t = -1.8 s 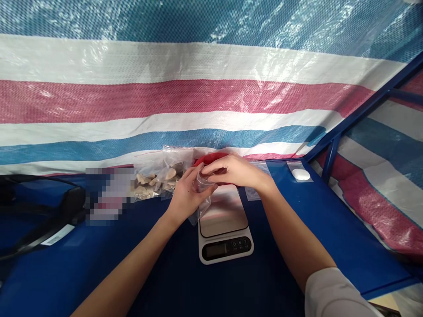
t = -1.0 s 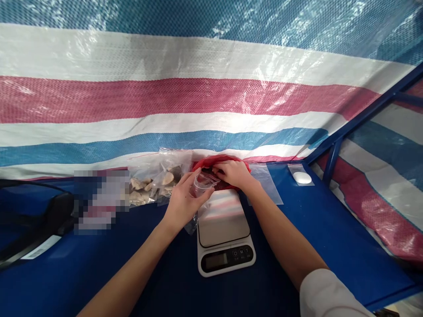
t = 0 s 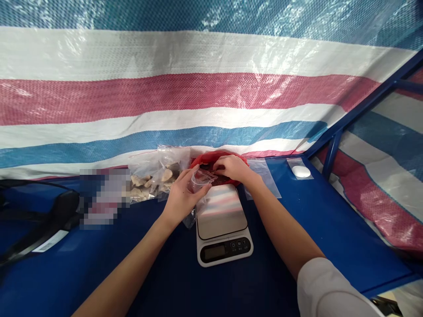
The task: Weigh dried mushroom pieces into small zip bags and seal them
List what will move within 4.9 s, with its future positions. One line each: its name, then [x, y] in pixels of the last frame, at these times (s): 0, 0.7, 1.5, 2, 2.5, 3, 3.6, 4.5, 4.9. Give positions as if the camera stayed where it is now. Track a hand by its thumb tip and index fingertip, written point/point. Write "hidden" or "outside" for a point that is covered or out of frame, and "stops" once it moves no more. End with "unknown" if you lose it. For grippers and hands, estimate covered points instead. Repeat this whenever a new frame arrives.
small tan dried mushroom piece: hidden hidden hidden hidden [206, 173] [199, 180] hidden hidden hidden
left hand: [210, 184]/[202, 165] [213, 188]/[210, 171] [202, 180]/[195, 163] [201, 180]/[193, 163] [202, 181]/[194, 164] [208, 188]/[203, 166] [206, 184]/[200, 164] stops
right hand: [214, 172]/[213, 172] [204, 181]/[200, 185] [210, 172]/[205, 172] [202, 178]/[200, 176] [207, 173]/[203, 173] [203, 181]/[198, 182] [205, 176]/[198, 175] [204, 170]/[201, 166] [209, 169]/[207, 170]

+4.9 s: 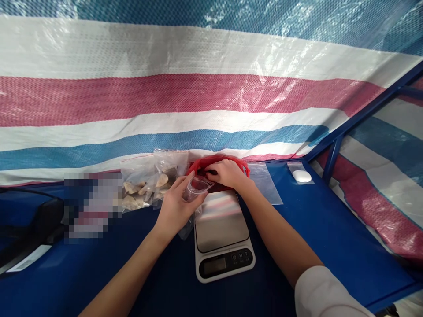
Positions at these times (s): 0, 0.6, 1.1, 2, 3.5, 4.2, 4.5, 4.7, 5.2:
clear zip bag of dark mushroom pieces: [192, 207] [193, 206] [194, 208] [190, 206] [195, 206] [195, 205] [198, 207] [203, 207] [218, 210]
pale dried mushroom slice: [212, 173] [211, 176] [197, 190] hidden hidden hidden hidden hidden hidden
left hand: [206, 192]/[199, 172] [207, 193]/[200, 172] [208, 196]/[202, 173] [202, 188]/[195, 170] [209, 195]/[202, 173] [210, 195]/[201, 171] [213, 198]/[205, 171] [219, 202]/[208, 172] [209, 225]/[207, 201]
right hand: [208, 174]/[206, 174] [214, 173]/[207, 174] [202, 192]/[197, 194] [201, 172]/[193, 170] [209, 178]/[201, 180] [203, 188]/[193, 192] [201, 201]/[194, 202] [209, 203]/[203, 206] [246, 209]/[240, 203]

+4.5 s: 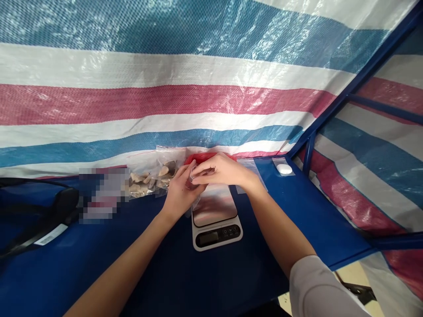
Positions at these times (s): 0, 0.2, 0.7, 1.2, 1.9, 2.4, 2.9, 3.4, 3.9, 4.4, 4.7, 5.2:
clear zip bag of dark mushroom pieces: [194, 191] [199, 191] [211, 195] [213, 192] [213, 192] [213, 192] [213, 192] [215, 194] [217, 199] [218, 197] [217, 193] [216, 191]
left hand: [206, 181]/[200, 161] [211, 184]/[202, 161] [203, 205]/[201, 186] [191, 206]/[190, 190] [186, 214]/[184, 196] [187, 215]/[186, 197] [187, 215]/[185, 197] [194, 207]/[197, 192] [208, 204]/[210, 191] [214, 194]/[213, 183] [224, 180]/[224, 173] [216, 173]/[214, 175]
right hand: [196, 181]/[191, 182] [202, 182]/[198, 185] [232, 189]/[229, 187] [245, 190]/[239, 184] [245, 201]/[239, 189] [245, 201]/[239, 189] [245, 201]/[239, 189] [242, 187]/[238, 178] [235, 188]/[234, 180] [236, 186]/[232, 177] [231, 182]/[225, 176] [234, 171]/[230, 164]

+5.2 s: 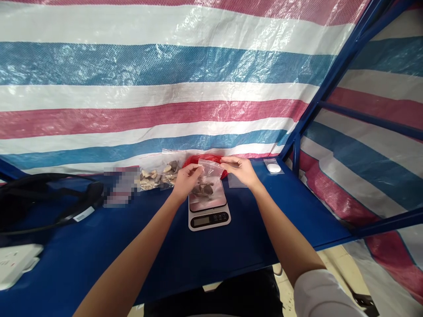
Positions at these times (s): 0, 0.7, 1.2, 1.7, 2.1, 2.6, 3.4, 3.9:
clear zip bag of dark mushroom pieces: [207, 183] [208, 187] [206, 190] [206, 191] [207, 192] [207, 193] stops
left hand: [206, 167]/[205, 170] [203, 168]/[203, 171] [198, 174]/[198, 177] [195, 174]/[196, 177] [196, 174]/[196, 178] [199, 176]/[198, 178] [202, 177]/[201, 178] [204, 179]/[203, 178]
right hand: [220, 166]/[219, 161] [218, 168]/[217, 170] [217, 171]/[217, 172] [217, 172]/[217, 174] [215, 172]/[215, 174] [214, 173]/[214, 176] [213, 174]/[213, 177] [211, 177]/[211, 178]

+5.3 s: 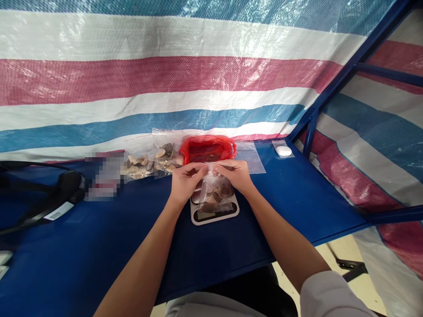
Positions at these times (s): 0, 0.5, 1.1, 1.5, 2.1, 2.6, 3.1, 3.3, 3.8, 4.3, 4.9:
clear zip bag of dark mushroom pieces: [213, 188] [213, 188] [213, 188] [211, 183] [172, 159] [140, 150] [141, 153] [143, 153] [141, 152] [139, 156] [139, 156]
left hand: [209, 167]/[207, 167] [207, 166]/[205, 167] [205, 166]/[204, 168] [198, 163]/[197, 167] [154, 146]/[159, 155] [120, 150]/[123, 143] [144, 158]/[143, 147] [145, 156]/[146, 147] [151, 162]/[152, 151] [181, 188]/[182, 177] [184, 191]/[183, 177]
right hand: [214, 167]/[213, 167] [216, 166]/[213, 166] [216, 165]/[213, 165] [217, 162]/[216, 164] [178, 158]/[179, 157] [138, 138]/[139, 139] [152, 146]/[151, 145] [155, 158]/[155, 154] [175, 159]/[169, 156] [240, 180]/[234, 171] [239, 186]/[234, 175]

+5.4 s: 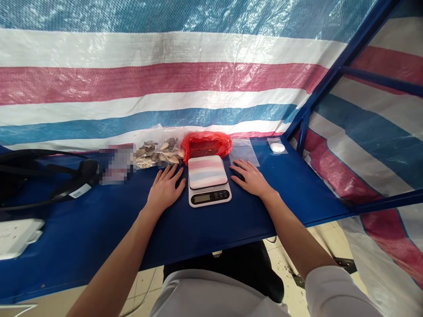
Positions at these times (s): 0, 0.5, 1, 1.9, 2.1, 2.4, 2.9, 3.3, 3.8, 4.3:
clear zip bag of pale mushroom slices: [170, 147] [170, 147] [170, 147] [175, 151] [176, 151] [175, 151] [176, 156] [177, 153] [199, 158] [196, 161]
left hand: [184, 180]/[184, 169] [184, 180]/[183, 169] [180, 175]/[180, 168] [173, 151]/[181, 147] [173, 149]/[180, 146] [170, 144]/[176, 141] [167, 145]/[173, 143] [170, 143]/[171, 140] [187, 154]/[185, 152] [182, 154]/[180, 154]
right hand: [233, 177]/[229, 168] [233, 177]/[230, 168] [232, 170]/[227, 165] [228, 166]/[223, 162] [228, 165]/[223, 162] [230, 164]/[223, 162] [222, 163]/[216, 162] [221, 160]/[214, 158] [215, 150]/[214, 144] [209, 155]/[211, 151]

